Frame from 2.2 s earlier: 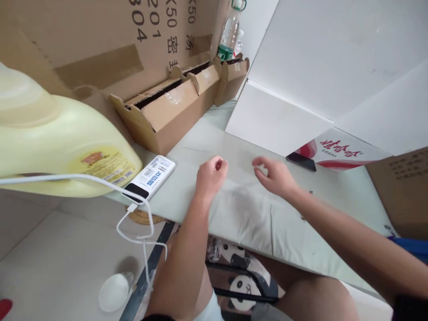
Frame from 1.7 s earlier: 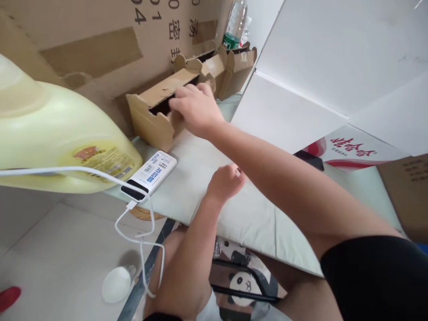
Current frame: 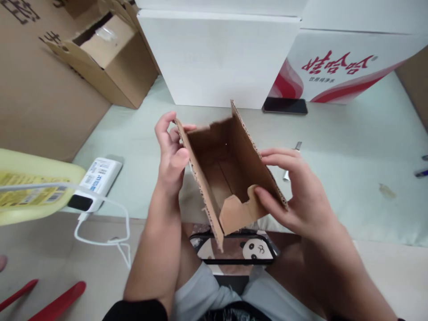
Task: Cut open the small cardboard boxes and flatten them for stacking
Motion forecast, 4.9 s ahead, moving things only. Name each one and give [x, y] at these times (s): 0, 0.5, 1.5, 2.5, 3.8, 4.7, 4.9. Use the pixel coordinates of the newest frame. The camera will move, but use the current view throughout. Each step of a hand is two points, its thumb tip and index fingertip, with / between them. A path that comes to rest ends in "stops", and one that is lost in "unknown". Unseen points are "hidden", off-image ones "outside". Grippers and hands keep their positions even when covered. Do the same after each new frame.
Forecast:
small taped cardboard box: [226, 174] [228, 173] [250, 128] [243, 151] [248, 160] stops
silver utility knife: [292, 162] [292, 162] [292, 162] [287, 160] [307, 177] [294, 176] [301, 182]
left hand: [185, 151]/[174, 115] [213, 146]/[209, 131] unknown
right hand: [260, 186]/[256, 164] [259, 204]/[234, 177] [296, 186]/[280, 144] [282, 166]/[285, 150] [282, 169]/[285, 162] [280, 170]/[273, 166] [283, 174]/[277, 175]

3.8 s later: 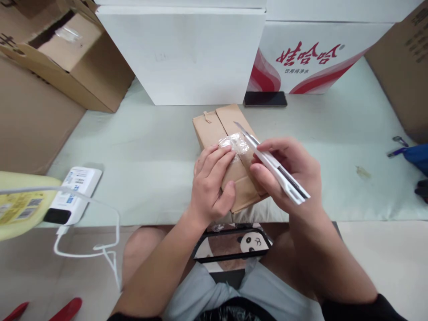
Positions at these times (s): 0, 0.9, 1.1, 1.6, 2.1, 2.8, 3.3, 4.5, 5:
small taped cardboard box: [229, 156] [227, 157] [226, 156] [230, 157] [188, 131] [202, 146] [211, 138] [210, 171] [214, 169]
silver utility knife: [276, 168] [265, 167] [272, 173] [305, 191] [274, 139] [257, 141] stops
left hand: [233, 182]/[238, 154] [233, 182]/[239, 156] [233, 182]/[239, 156] [231, 182]/[236, 156] [157, 146]/[164, 140] [147, 153]/[156, 149] [156, 146]/[169, 155] unknown
right hand: [252, 162]/[256, 155] [252, 163]/[245, 159] [256, 167]/[250, 168] [278, 180]/[272, 185] [262, 151]/[267, 133] [243, 167]/[234, 154] [248, 157]/[249, 152] [310, 179]/[265, 191] [272, 162]/[261, 131]

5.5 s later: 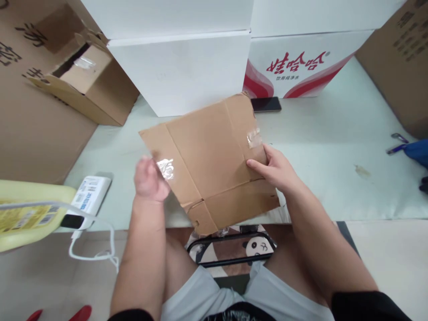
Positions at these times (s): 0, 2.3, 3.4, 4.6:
small taped cardboard box: [214, 164] [362, 67] stops
small taped cardboard box: [92, 83] [92, 83] [136, 149] [189, 174]
left hand: [155, 151]/[167, 153] [163, 151]/[169, 158] [50, 166]/[58, 167] [111, 147]/[129, 134]
right hand: [244, 162]/[244, 151] [348, 85]/[354, 77] [162, 175]/[157, 181] [211, 219]/[192, 205]

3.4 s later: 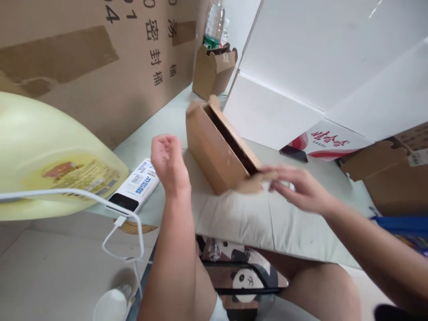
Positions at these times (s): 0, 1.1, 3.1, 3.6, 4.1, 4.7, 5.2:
small taped cardboard box: [221, 150] [269, 189] [289, 176] [276, 187] [276, 181] stops
left hand: [180, 139]/[180, 143] [263, 151]/[254, 142] unknown
right hand: [271, 184]/[259, 187] [290, 234]/[286, 217] [329, 247]/[359, 220] [302, 234]/[299, 221] [290, 223]/[289, 204] unknown

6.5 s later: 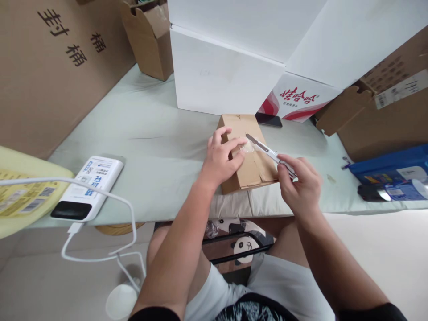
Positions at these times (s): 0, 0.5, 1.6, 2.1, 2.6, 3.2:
small taped cardboard box: [246, 152] [246, 153] [238, 145] [246, 141] [253, 138] [263, 132]
silver utility knife: [272, 155] [271, 156] [286, 170] [275, 171] [277, 175] [278, 180]
left hand: [241, 151]/[246, 145] [242, 151]/[246, 145] [224, 142]/[230, 135] unknown
right hand: [280, 164]/[274, 158] [277, 165]/[270, 159] [296, 180]/[291, 175] [275, 181]/[271, 173] [270, 164]/[268, 143] [289, 155]/[274, 150]

